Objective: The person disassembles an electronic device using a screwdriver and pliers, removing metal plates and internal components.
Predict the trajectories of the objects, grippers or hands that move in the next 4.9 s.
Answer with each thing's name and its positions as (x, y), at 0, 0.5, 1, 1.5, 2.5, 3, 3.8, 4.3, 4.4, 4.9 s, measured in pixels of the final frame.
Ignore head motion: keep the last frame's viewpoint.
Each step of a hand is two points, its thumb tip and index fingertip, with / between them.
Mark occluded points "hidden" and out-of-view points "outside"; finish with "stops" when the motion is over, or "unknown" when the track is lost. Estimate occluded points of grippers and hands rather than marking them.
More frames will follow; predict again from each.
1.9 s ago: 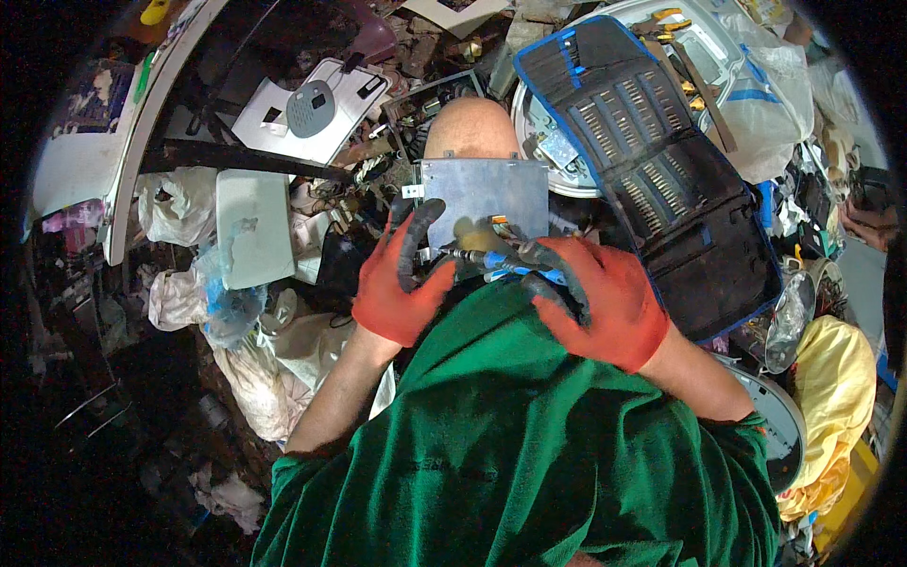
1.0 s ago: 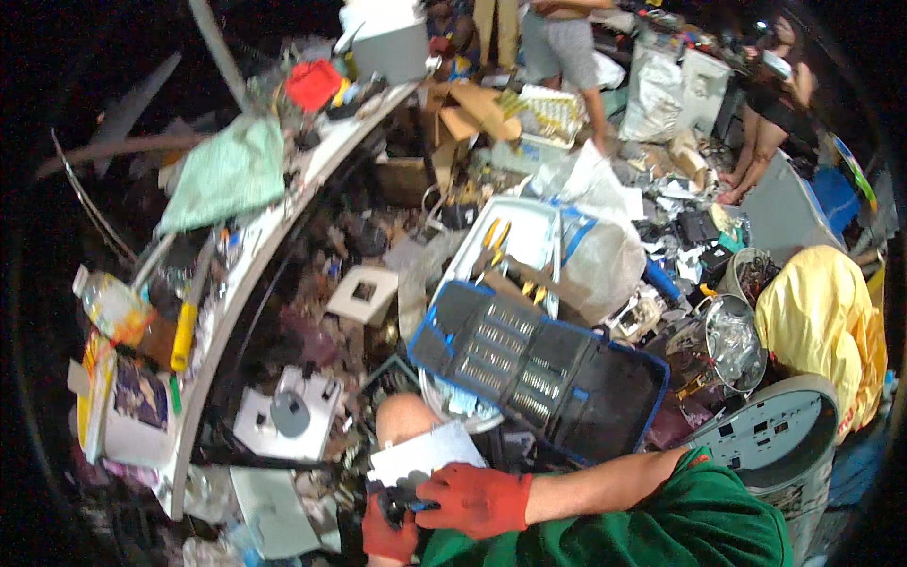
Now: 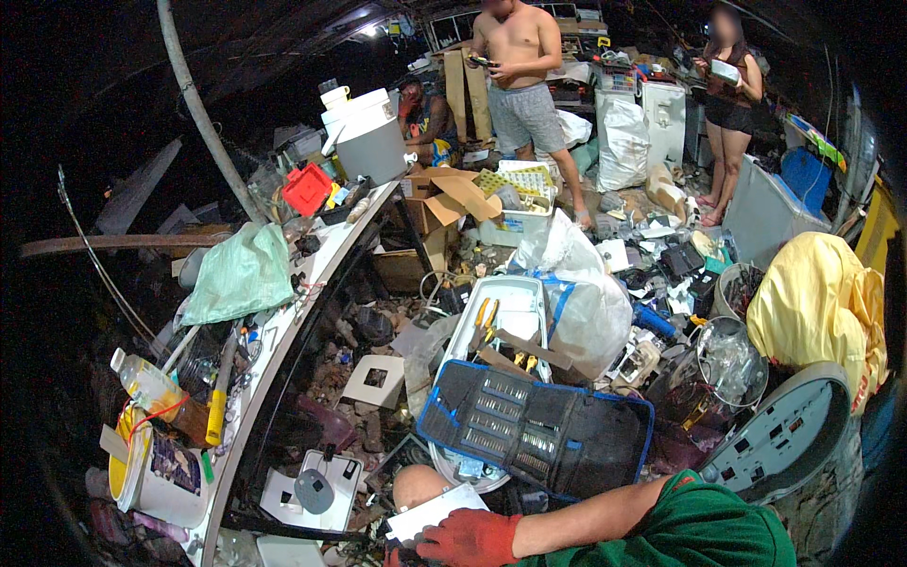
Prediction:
silver metal cover plate with tabs: (437, 510) (440, 509) (434, 510) (434, 510) (443, 530) stops
blue and black precision screwdriver: hidden hidden hidden hidden (516, 476) (518, 467) (493, 511) (492, 501) (504, 496) (492, 498)
left hand: (426, 564)/(403, 545) (428, 563)/(407, 546) (426, 565)/(404, 547) (430, 566)/(407, 546) (399, 560)/(386, 554) (443, 462)/(432, 443) outside/(382, 556) outside/(391, 551) outside/(394, 549) outside/(394, 557)
right hand: (445, 561)/(424, 546) outside/(421, 557) (446, 565)/(423, 551) (450, 558)/(422, 542) (525, 467)/(517, 464) (539, 463)/(530, 458) (517, 524)/(502, 507) (506, 513)/(496, 495) (510, 514)/(502, 498) (486, 510)/(483, 506)

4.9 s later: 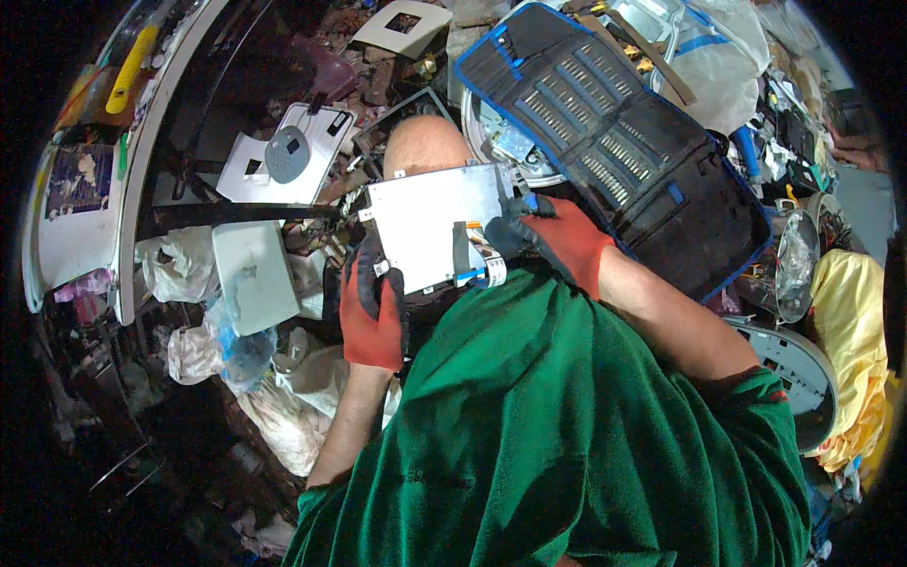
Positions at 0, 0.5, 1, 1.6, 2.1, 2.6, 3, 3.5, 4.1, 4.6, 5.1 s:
silver metal cover plate with tabs: (441, 227) (442, 222) (433, 218) (432, 241) (424, 242) (430, 253) (433, 254) (434, 219) (394, 192) (354, 214) (417, 200)
LCD panel with metal back and ribbon cable: hidden hidden hidden (481, 238) (474, 258) (482, 223) (493, 227) (520, 201) (533, 196) (488, 222) (520, 236)
blue and black precision screwdriver: (530, 203) (540, 192) (543, 180) (519, 185) (484, 172) (513, 152) (544, 158) (592, 129) (609, 122) (505, 115) (579, 138)
left hand: (387, 280)/(365, 255) (373, 281)/(363, 258) (356, 266)/(352, 252) (382, 256)/(403, 241) (394, 245)/(374, 225) (419, 214)/(412, 151) (387, 189)/(403, 160) (344, 115)/(363, 109) (288, 91)/(314, 97) (255, 145)/(306, 144) (383, 149)/(358, 131)
right hand: (518, 216)/(510, 209) (526, 202)/(516, 200) (526, 201)/(511, 188) (516, 236)/(485, 166) (498, 282)/(478, 171) (509, 229)/(500, 140) (516, 224)/(529, 144) (556, 167)/(570, 108) (577, 149)/(574, 111) (476, 175)/(501, 105) (534, 184)/(523, 162)

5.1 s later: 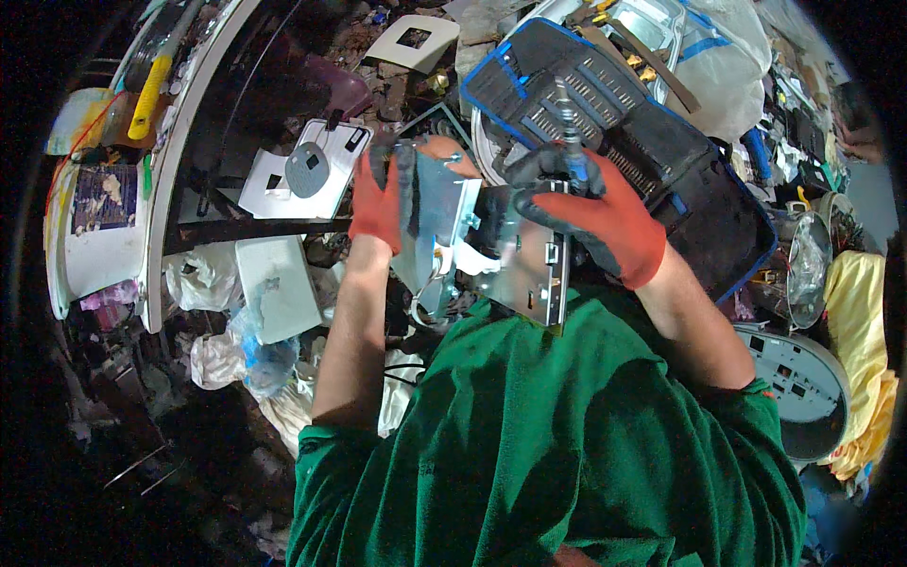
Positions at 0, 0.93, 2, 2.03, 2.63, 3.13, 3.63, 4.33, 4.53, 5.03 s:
silver metal cover plate with tabs: (431, 217) (431, 210) (419, 245) (415, 245) (346, 242) (404, 148) (490, 117) (478, 103) stops
LCD panel with metal back and ribbon cable: (522, 255) (511, 254) (489, 233) (488, 228) (562, 190) (638, 222) (694, 248) (658, 227) (624, 193) (562, 150)
blue and black precision screwdriver: (575, 159) (578, 156) (535, 126) (533, 121) hidden hidden hidden (771, 145) (753, 137) (737, 172)
left hand: (396, 169)/(372, 151) (438, 270)/(421, 252) (419, 253)/(419, 179) (415, 254)/(417, 180) (339, 279)/(315, 200) (402, 226)/(368, 212) (493, 169)/(471, 149) (545, 203)/(556, 167) (520, 215)/(535, 150) (476, 182)/(481, 125)
right hand: (533, 206)/(524, 185) (526, 175)/(520, 163) (484, 136)/(481, 127) (483, 133)/(481, 123) (615, 96)/(587, 104) (732, 143)/(706, 156) (794, 183)/(770, 185) (748, 131)/(715, 138) (722, 109)/(680, 104) (692, 182)/(679, 147)

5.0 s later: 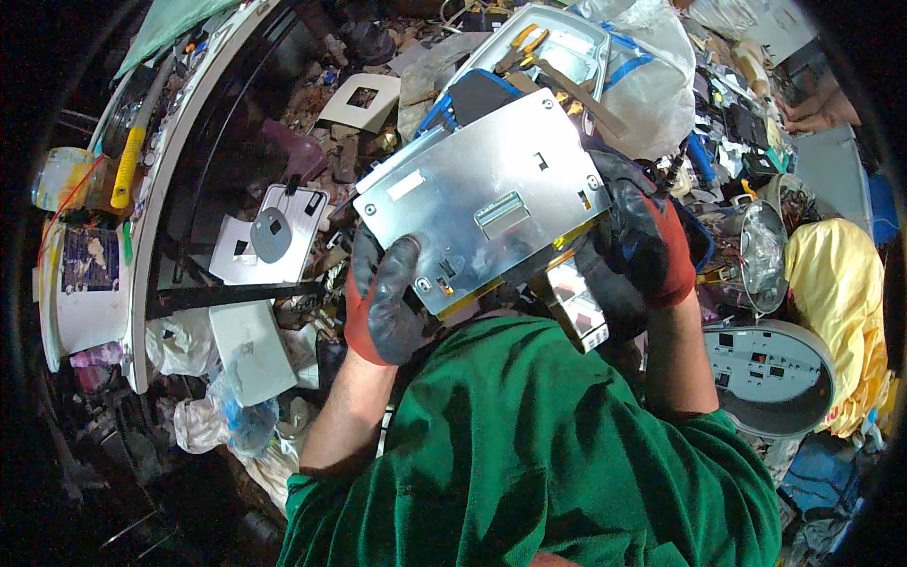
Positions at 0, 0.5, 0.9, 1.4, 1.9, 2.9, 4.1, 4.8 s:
LCD panel with metal back and ribbon cable: (482, 203) (474, 201) (475, 206) (462, 212) (464, 216) (414, 265) (398, 264) (418, 293)
blue and black precision screwdriver: (656, 185) (643, 222) (640, 227) (633, 231) (631, 234) (549, 285) (564, 279) (575, 230)
left hand: (407, 244)/(410, 191) (401, 245)/(392, 201) (389, 253)/(385, 194) (389, 259)/(379, 206) (338, 258)/(372, 211) (347, 244)/(389, 238) (295, 257)/(324, 222) (357, 303)/(314, 281)
right hand: (611, 206)/(595, 176) (606, 220)/(590, 195) (605, 221)/(586, 187) (591, 233)/(579, 190) (590, 236)/(578, 202) (504, 327)/(481, 275) (525, 295)/(506, 258) (543, 248)/(525, 213)

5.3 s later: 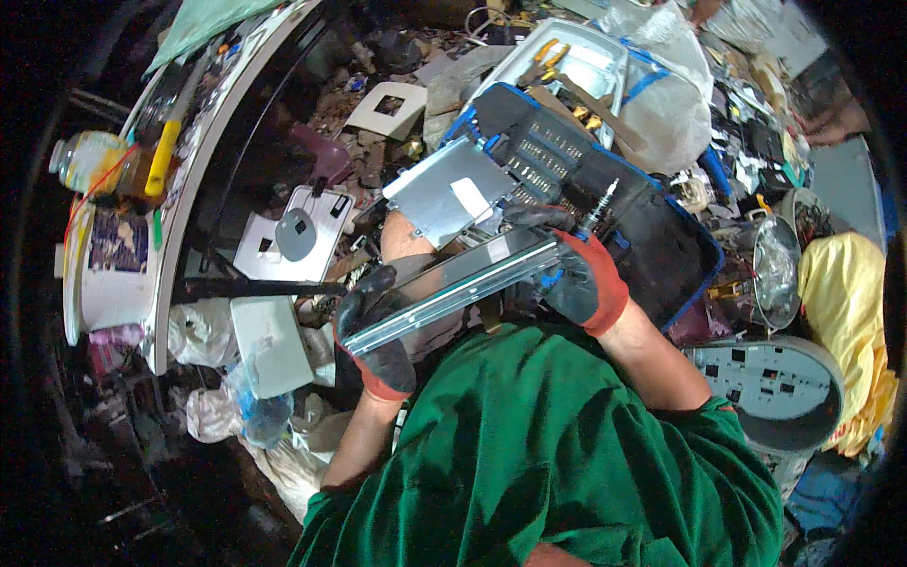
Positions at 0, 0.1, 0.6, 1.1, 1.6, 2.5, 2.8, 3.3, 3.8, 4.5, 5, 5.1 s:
LCD panel with metal back and ribbon cable: (451, 291) (454, 287) (470, 278) (492, 281) (479, 316) (410, 316) (400, 342) (404, 342) (420, 344) (420, 330) stops
blue and black precision screwdriver: (582, 234) (586, 231) (582, 242) (551, 231) (512, 263) (495, 290) (463, 345) (458, 350) (459, 348) (489, 319) (485, 297) (481, 294)
left hand: (379, 316)/(372, 290) (391, 312)/(384, 282) (402, 334)/(378, 271) (449, 362)/(427, 281) (484, 317)/(464, 233) (366, 275)/(366, 257) (359, 300)/(382, 283) (369, 304)/(391, 291) (382, 297)/(391, 278) (440, 357)/(396, 264) (443, 363)/(414, 265) (436, 358)/(400, 262)
right hand: (548, 235)/(526, 218) (548, 240)/(530, 225) (563, 237)/(531, 227) (524, 231)/(500, 236) (492, 275)/(481, 283) (517, 307)/(495, 271) (510, 376)/(469, 336) (493, 373)/(447, 332) (488, 376)/(462, 327) (508, 339)/(469, 309) (506, 303)/(464, 291) (502, 302)/(462, 288)

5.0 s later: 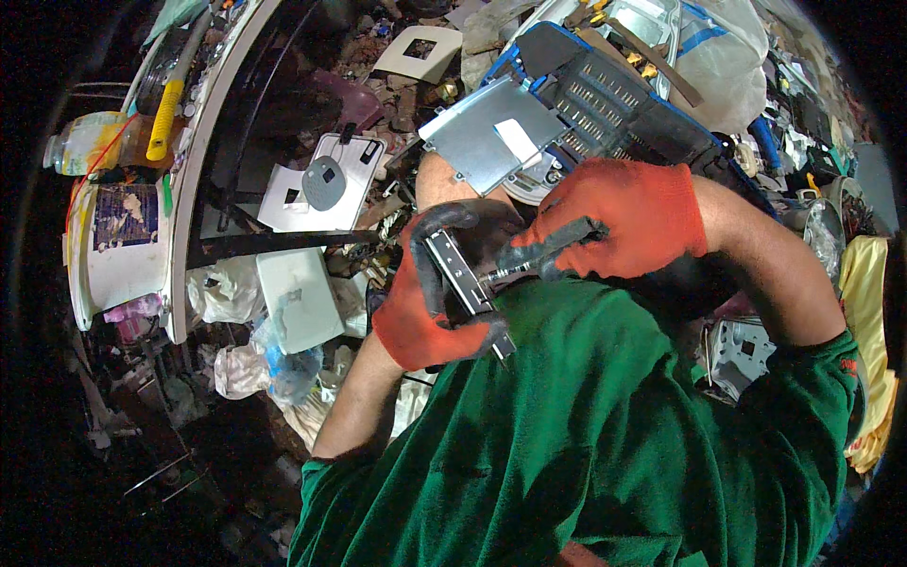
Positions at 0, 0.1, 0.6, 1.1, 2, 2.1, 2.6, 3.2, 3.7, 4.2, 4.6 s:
LCD panel with metal back and ribbon cable: (466, 288) (461, 285) (438, 277) (435, 279) (436, 292) (438, 289) (437, 283) (442, 276) (459, 285) (451, 293) (453, 290)
blue and black precision screwdriver: (541, 255) (537, 251) (606, 240) (653, 28) hidden hidden hidden hidden hidden hidden hidden
long screwdriver with black and yellow handle: hidden hidden (591, 15) (591, 15) (574, 19) (580, 18) outside outside (605, 295) (557, 314) (550, 317)
left hand: (488, 326)/(459, 215) (479, 319)/(441, 210) (467, 304)/(417, 217) (440, 306)/(383, 236) (446, 315)/(395, 254) (448, 310)/(400, 249) (440, 314)/(394, 252) (451, 307)/(405, 237) (490, 316)/(411, 231) (474, 317)/(408, 242) (488, 313)/(408, 227)
right hand: (566, 264)/(517, 246) (561, 262)/(514, 243) (615, 265)/(597, 200) (664, 41)/(657, 24) (585, 26)/(577, 22) (585, 22)/(578, 20) (624, 0)/outside (638, 11)/outside (651, 334)/(632, 290) (594, 352)/(567, 302) (585, 355)/(562, 307)

